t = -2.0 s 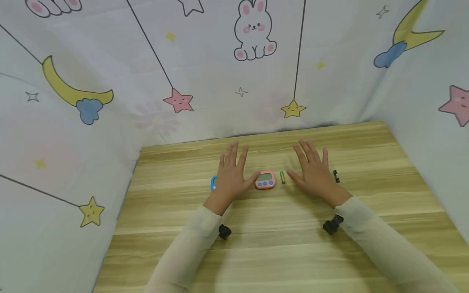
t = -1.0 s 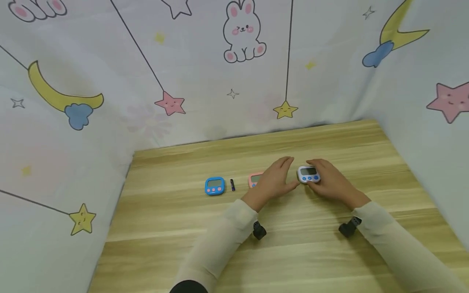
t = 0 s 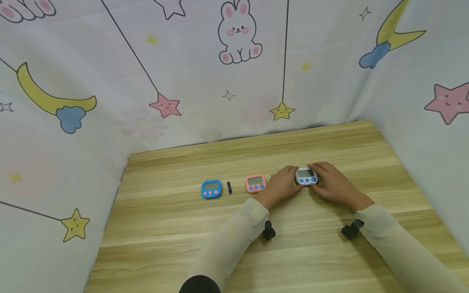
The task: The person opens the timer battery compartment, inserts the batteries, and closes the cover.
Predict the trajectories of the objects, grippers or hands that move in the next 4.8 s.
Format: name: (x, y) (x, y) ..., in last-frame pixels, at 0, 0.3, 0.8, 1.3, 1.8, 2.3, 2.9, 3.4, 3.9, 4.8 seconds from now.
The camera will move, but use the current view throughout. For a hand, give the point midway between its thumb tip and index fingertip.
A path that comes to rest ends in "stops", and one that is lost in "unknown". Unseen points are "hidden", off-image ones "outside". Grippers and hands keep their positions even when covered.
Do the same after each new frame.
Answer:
white digital timer: (306, 176) (307, 176) (307, 176) (303, 176) (298, 179) (284, 185) (273, 187) (268, 185) stops
left hand: (296, 175) (295, 175) (296, 174) (293, 174) (287, 178) (273, 185) (262, 187) (257, 185) stops
right hand: (304, 175) (304, 175) (303, 175) (300, 176) (295, 179) (281, 185) (271, 187) (266, 185) (265, 186) (268, 184)

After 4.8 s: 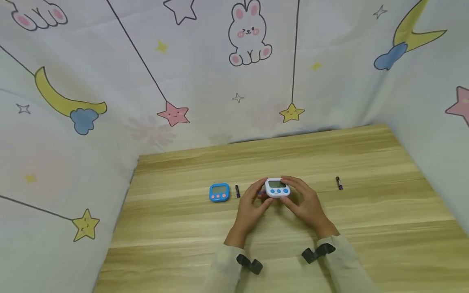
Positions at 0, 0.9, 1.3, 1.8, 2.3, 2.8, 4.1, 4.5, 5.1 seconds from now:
white digital timer: (277, 188) (277, 187) (277, 187) (276, 188) (275, 189) (274, 191) (271, 200) stops
white battery cover: hidden hidden hidden (283, 187) (282, 188) (281, 190) (278, 201) (279, 203) (278, 205)

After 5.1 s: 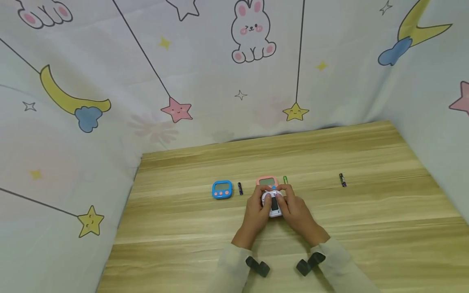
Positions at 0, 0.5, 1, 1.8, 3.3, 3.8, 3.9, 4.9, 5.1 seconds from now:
white battery cover: (280, 205) (280, 204) (281, 204) (281, 197) (302, 188) stops
right hand: (272, 192) (271, 192) (273, 191) (276, 192) (298, 181) stops

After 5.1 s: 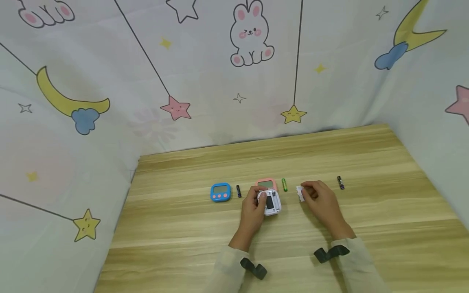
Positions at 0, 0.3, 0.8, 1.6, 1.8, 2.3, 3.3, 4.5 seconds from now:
right hand: (296, 187) (302, 184) (330, 177) (334, 178) (332, 178) stops

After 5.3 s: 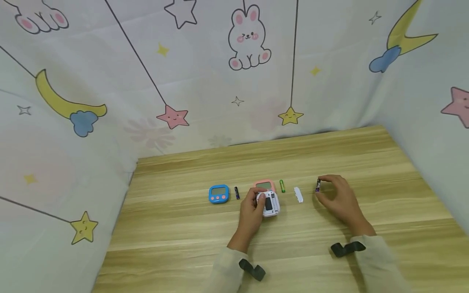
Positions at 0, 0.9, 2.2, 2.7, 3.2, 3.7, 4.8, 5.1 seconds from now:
black battery: (318, 186) (274, 206) (275, 208) stops
right hand: (312, 186) (270, 206) stops

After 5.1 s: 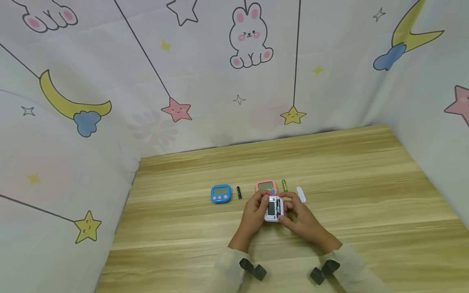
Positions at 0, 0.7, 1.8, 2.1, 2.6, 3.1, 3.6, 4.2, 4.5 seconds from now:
right hand: (274, 205) (277, 206) (286, 200) (296, 194) (296, 193) (296, 192) stops

